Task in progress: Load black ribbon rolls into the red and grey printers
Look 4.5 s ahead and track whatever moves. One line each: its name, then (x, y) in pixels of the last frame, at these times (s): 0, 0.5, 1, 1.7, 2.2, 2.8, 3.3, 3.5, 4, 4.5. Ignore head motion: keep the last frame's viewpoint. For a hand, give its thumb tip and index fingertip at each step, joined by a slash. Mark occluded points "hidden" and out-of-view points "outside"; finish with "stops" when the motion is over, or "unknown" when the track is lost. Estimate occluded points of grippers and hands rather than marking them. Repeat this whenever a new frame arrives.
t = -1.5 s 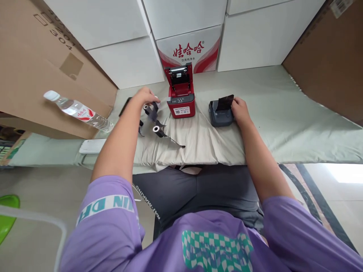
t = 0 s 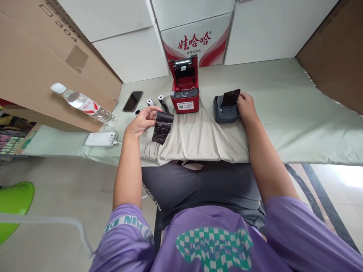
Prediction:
black ribbon roll with white core: (164, 118) (171, 87) (186, 83) (185, 85) (185, 88) hidden hidden hidden hidden hidden
red printer's hinged lid: (184, 67) (184, 67) (184, 67) (184, 67) (186, 75) (186, 79) stops
left hand: (161, 123)/(160, 112) (169, 83)/(169, 74) (186, 89)/(189, 83) (188, 79)/(190, 78) (188, 62)/(189, 76) (197, 67)/(188, 80) unknown

